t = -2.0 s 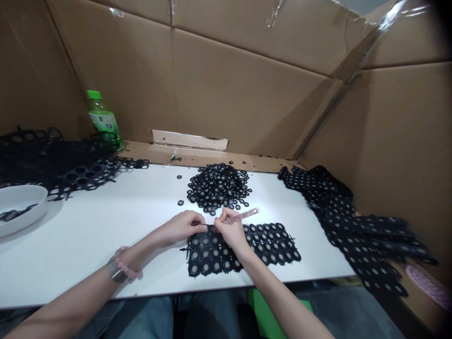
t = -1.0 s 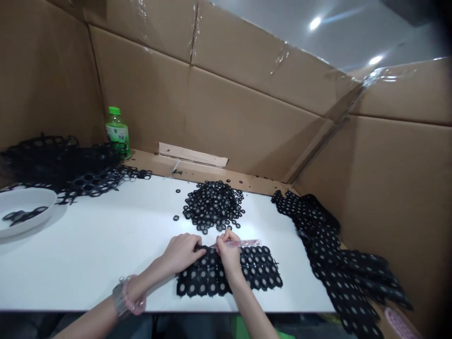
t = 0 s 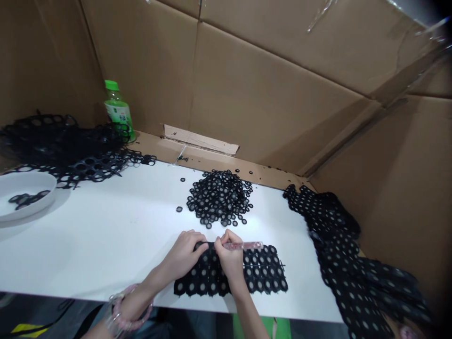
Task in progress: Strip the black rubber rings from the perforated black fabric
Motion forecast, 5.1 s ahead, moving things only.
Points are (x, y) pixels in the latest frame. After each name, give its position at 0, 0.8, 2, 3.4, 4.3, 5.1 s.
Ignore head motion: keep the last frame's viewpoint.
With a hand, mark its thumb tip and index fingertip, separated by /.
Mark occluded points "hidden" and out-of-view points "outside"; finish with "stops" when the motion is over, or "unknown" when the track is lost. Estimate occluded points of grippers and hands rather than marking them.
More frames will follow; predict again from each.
slim pink pointed tool: (242, 246) (251, 245) (261, 249) (267, 249) (259, 251) (276, 250)
left hand: (208, 243)/(207, 251) (218, 245)/(214, 251) (225, 246)/(216, 255) (231, 249)/(230, 243) (232, 246)/(228, 254) (236, 249)/(237, 247)
right hand: (218, 238)/(226, 248) (226, 239)/(234, 248) (236, 240)/(243, 250) (243, 241)/(250, 250) (238, 242)/(245, 253) (251, 241)/(259, 250)

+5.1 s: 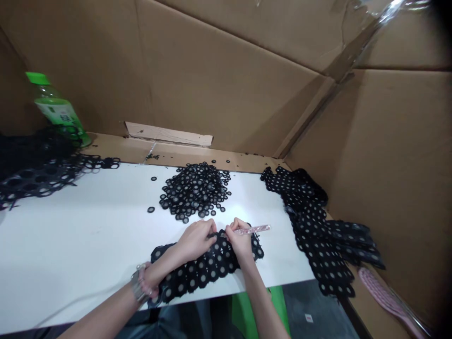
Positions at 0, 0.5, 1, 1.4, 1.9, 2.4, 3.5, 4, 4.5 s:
slim pink pointed tool: (251, 230) (246, 230) (251, 230) (257, 232) (247, 233) (261, 228) (270, 233) (267, 231) (256, 231)
left hand: (213, 238)/(214, 235) (213, 236)/(215, 231) (215, 234)/(214, 230) (224, 233)/(221, 238) (223, 232)/(223, 238) (230, 231)/(225, 235) (235, 230)/(234, 230) (234, 231)/(235, 225) (233, 230)/(231, 224)
right hand: (228, 227)/(235, 233) (226, 228)/(232, 235) (229, 226)/(236, 234) (234, 226)/(241, 234) (230, 228)/(236, 236) (241, 225)/(246, 231) (248, 224)/(254, 231) (246, 224)/(250, 231) (242, 224)/(247, 232)

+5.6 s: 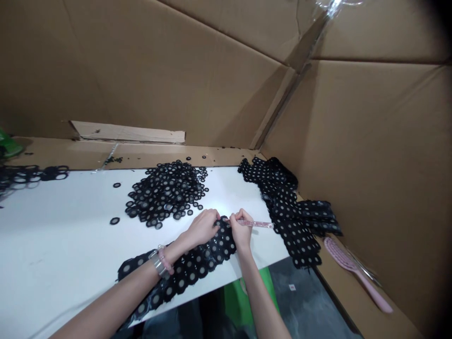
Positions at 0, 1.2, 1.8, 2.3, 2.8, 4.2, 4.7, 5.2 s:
black perforated rubber sheet: (186, 266) (187, 268) (185, 265) (200, 274) (310, 286) (226, 275) (218, 285) outside
slim pink pointed tool: (254, 223) (241, 220) (263, 228) (397, 334) outside (216, 243) (236, 217) (223, 227)
left hand: (217, 226)/(219, 222) (218, 222)/(215, 217) (224, 223)/(228, 221) (267, 242)/(269, 236) (238, 253)/(233, 249) (188, 256)/(184, 252) (189, 259)/(183, 257) (143, 245)/(155, 242)
right hand: (232, 214)/(238, 222) (227, 218)/(232, 225) (245, 213)/(250, 222) (370, 276)/(378, 305) (405, 291)/(405, 323) (194, 245)/(200, 254) (231, 215)/(233, 222) (209, 218)/(208, 199)

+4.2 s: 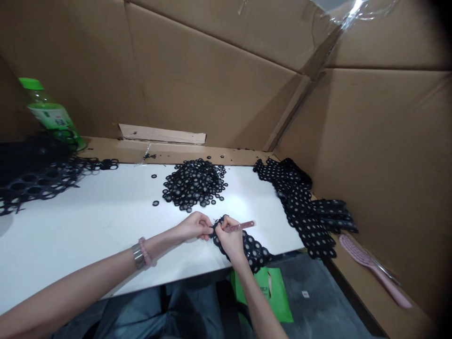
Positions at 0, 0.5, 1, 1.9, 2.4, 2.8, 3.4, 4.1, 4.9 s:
black perforated rubber sheet: (249, 250) (244, 255) (172, 263) (185, 238) (199, 242) (196, 228) (181, 181) (183, 185) (192, 217)
slim pink pointed tool: (239, 226) (256, 205) (244, 214) (244, 214) (244, 214) hidden hidden hidden hidden
black rubber ring: hidden hidden hidden (197, 210) (155, 162) hidden hidden hidden hidden
left hand: (216, 233)/(212, 231) (220, 232)/(214, 233) (202, 205)/(205, 207) (189, 202)/(189, 216) (163, 158)/(165, 169) (197, 176)/(197, 175) (186, 157)/(178, 158) (186, 161)/(192, 157) (179, 143)/(182, 159)
right hand: (220, 225)/(226, 232) (251, 204)/(253, 210) (238, 199)/(235, 186) (193, 215)/(203, 208) (206, 208)/(213, 203) (217, 184)/(219, 180) (198, 157)/(208, 156) (204, 168)/(213, 159) (230, 180)/(230, 194)

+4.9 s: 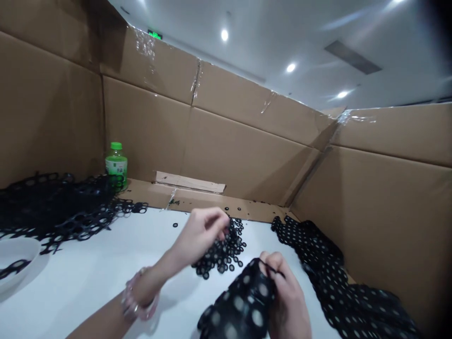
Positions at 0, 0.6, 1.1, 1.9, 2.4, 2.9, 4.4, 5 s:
black perforated rubber sheet: (239, 306) (233, 299) (236, 300) (253, 312) (266, 317) (272, 321) (251, 314) (244, 316)
left hand: (225, 215)/(225, 229) (232, 226)/(220, 235) (244, 255)/(233, 267) (258, 274)/(236, 277) (246, 264)/(241, 273) (226, 240)/(226, 238) (218, 223)/(217, 232) (254, 281)/(236, 283)
right hand: (276, 268)/(275, 282) (254, 260)/(261, 270) (265, 265)/(273, 278) (262, 271)/(269, 283) (289, 274)/(293, 283) (283, 276)/(284, 284) (275, 286)/(271, 275) (254, 285)/(254, 271)

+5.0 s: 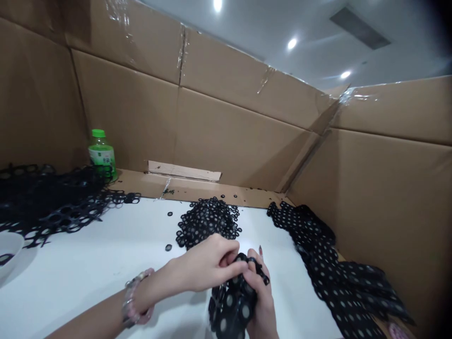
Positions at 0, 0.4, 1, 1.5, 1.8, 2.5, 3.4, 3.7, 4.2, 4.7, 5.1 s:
black perforated rubber sheet: (234, 299) (260, 307) (243, 303) (238, 293) (232, 298) (233, 294) (244, 299) (240, 304) (268, 309) (245, 305) (250, 308)
black rubber ring: hidden (190, 279) (199, 293) stops
left hand: (245, 266)/(226, 269) (212, 213)/(209, 225) (245, 267)/(244, 262) (242, 259)/(234, 252) (237, 253)/(235, 263) (217, 224)/(211, 229) (205, 226)/(203, 230) (232, 241)/(215, 247) (219, 226)/(214, 238) (233, 244)/(217, 250) (246, 270)/(231, 276)
right hand: (246, 269)/(246, 255) (275, 284)/(280, 292) (256, 271)/(259, 278) (248, 269)/(247, 258) (249, 271)/(251, 259) (250, 267)/(250, 257) (262, 275)/(263, 265) (256, 277)/(257, 280) (294, 284)/(294, 289) (267, 275)/(268, 281) (273, 276)/(273, 285)

